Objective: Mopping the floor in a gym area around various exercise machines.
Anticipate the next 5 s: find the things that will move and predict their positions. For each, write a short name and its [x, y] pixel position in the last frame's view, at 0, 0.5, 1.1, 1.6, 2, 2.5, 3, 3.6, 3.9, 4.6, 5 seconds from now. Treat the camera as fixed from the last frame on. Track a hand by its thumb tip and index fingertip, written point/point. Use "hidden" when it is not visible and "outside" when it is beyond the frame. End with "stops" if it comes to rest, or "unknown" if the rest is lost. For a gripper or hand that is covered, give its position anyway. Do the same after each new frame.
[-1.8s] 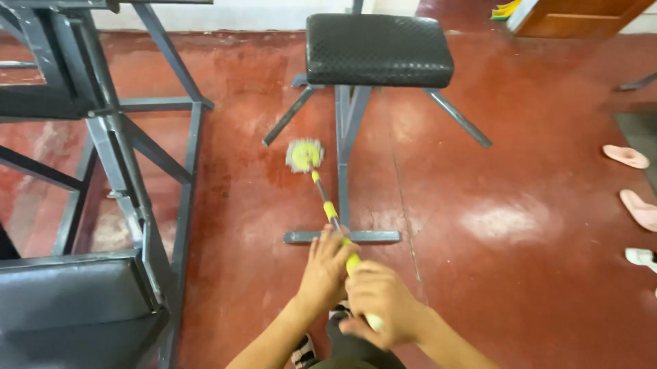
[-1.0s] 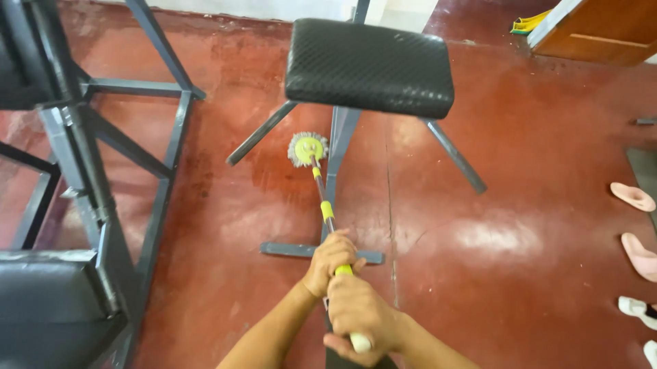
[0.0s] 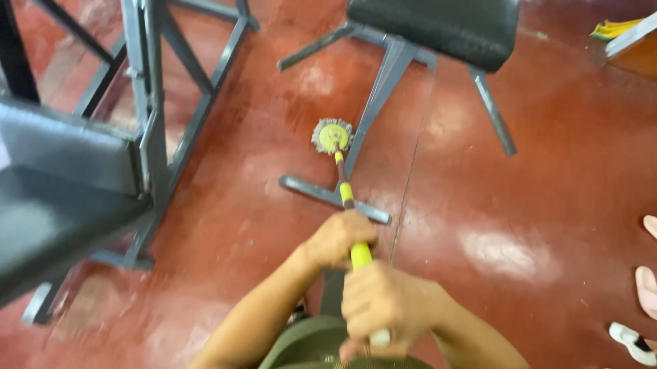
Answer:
yellow-green spin mop: [346, 192] [226, 251] [385, 246] [479, 254] [367, 243] [246, 223] [190, 299] [345, 213] [354, 220] outside outside
left hand: [372, 256]/[366, 246] [269, 285]/[259, 287] [425, 270]/[427, 257] [512, 288]/[508, 279] [409, 270]/[406, 261] [307, 244]/[300, 240] [263, 291]/[254, 282] [396, 214]/[384, 217] [398, 218]/[388, 221] outside [278, 337]/[275, 326]
right hand: [342, 345]/[380, 330] outside outside outside outside [316, 323]/[323, 320] outside [537, 289]/[519, 275] [560, 251]/[540, 258] outside outside

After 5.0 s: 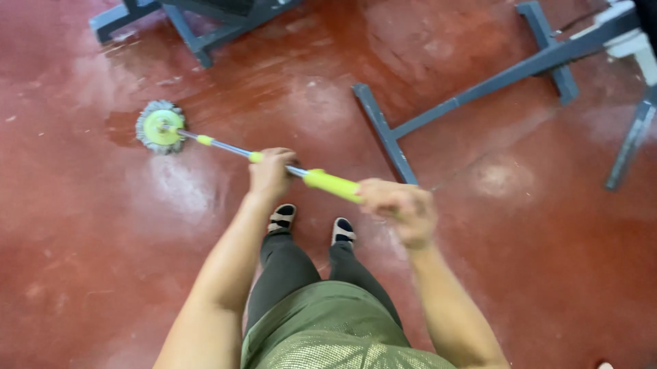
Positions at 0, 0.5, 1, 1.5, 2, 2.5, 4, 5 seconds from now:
yellow-green spin mop: [255, 157] [468, 176] [290, 228] [214, 237] [480, 267] [430, 304] [539, 356] outside
left hand: [291, 176]/[296, 166] [475, 201]/[482, 199] [332, 232]/[335, 219] [255, 235]/[256, 227] [474, 263]/[482, 262] [444, 294]/[449, 289] [531, 336]/[531, 334] [438, 345]/[437, 344]
right hand: [389, 207]/[371, 216] outside [536, 325]/[471, 326] [348, 323]/[342, 338] outside outside outside outside

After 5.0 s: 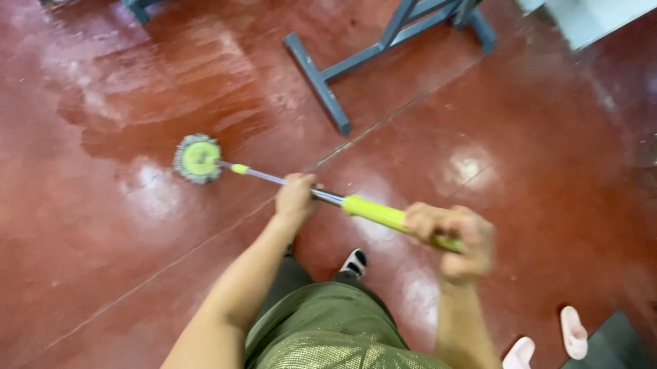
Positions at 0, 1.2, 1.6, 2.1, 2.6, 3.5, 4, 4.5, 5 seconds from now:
yellow-green spin mop: [279, 181] [371, 231] [517, 233] [527, 196] [493, 127] [593, 55] [581, 63] outside outside
left hand: [316, 194]/[313, 191] [369, 237]/[369, 226] [499, 248]/[502, 246] [482, 216]/[489, 213] [467, 165]/[461, 160] [551, 108]/[551, 100] [530, 98]/[522, 99] [620, 57]/[615, 53] outside
right hand: [440, 237]/[437, 246] [573, 265]/[536, 267] outside outside [647, 225]/[618, 230] outside outside outside outside

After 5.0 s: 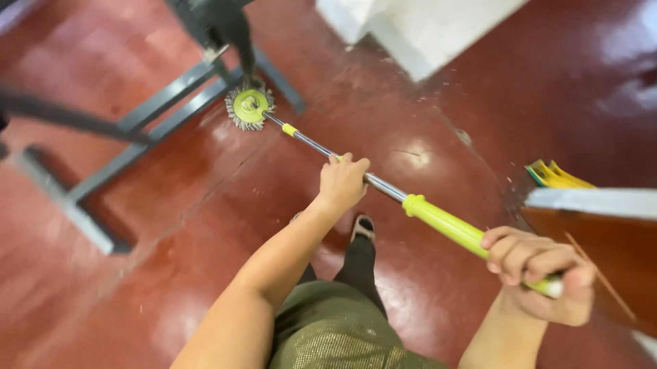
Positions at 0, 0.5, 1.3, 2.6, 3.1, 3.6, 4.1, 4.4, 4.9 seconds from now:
yellow-green spin mop: [335, 157] [260, 220] [399, 175] [383, 247] [512, 205] [436, 113] outside outside outside
left hand: [359, 180]/[359, 173] [283, 216]/[280, 216] [432, 179]/[428, 179] [401, 232]/[399, 230] [494, 207]/[499, 211] [418, 141]/[420, 116] [320, 134]/[313, 117] [346, 117]/[341, 98] [560, 43]/outside
right hand: [576, 270]/[530, 286] [412, 229]/[413, 246] outside [635, 336]/[624, 353] outside [544, 201]/[540, 199] [371, 38]/[369, 33] [391, 20]/[392, 18] [600, 14]/[592, 12]

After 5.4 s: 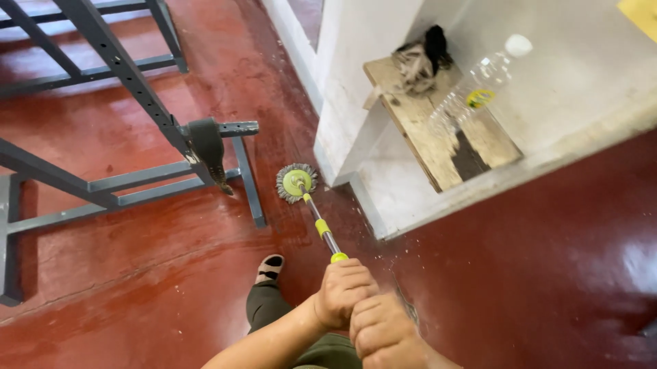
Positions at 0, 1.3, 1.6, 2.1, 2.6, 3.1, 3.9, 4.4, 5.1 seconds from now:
yellow-green spin mop: [321, 227] [326, 183] [348, 249] [338, 234] [314, 264] [259, 158] [279, 254] outside outside
left hand: [380, 298]/[375, 298] [376, 239]/[369, 245] [411, 339]/[404, 334] [380, 295]/[369, 304] [375, 337]/[368, 341] [293, 219]/[287, 223] [314, 325]/[306, 322] outside outside
right hand: [349, 357]/[369, 364] [335, 264]/[363, 279] outside [361, 329]/[377, 346] outside [239, 241]/[264, 248] outside outside outside

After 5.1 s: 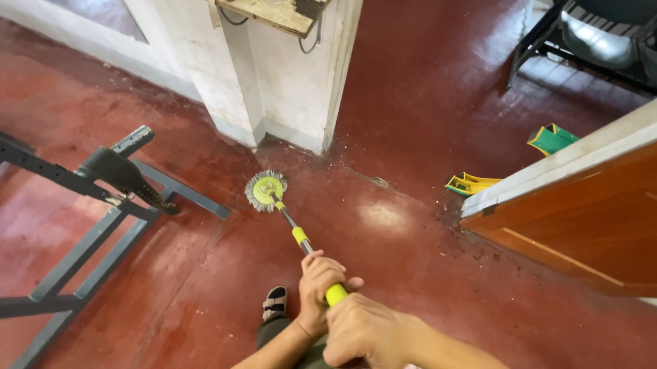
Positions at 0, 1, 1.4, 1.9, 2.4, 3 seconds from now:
yellow-green spin mop: [300, 235] [310, 213] [336, 215] [331, 203] [372, 222] [403, 192]
left hand: [361, 278]/[346, 283] [349, 265]/[337, 268] [389, 274]/[372, 278] [368, 257]/[353, 262] [410, 259]/[401, 263] [410, 205]/[414, 189]
right hand: [333, 365]/[362, 355] [323, 326]/[345, 324] [358, 345]/[391, 338] [335, 315]/[362, 314] [427, 329]/[442, 331] [474, 220]/[488, 184]

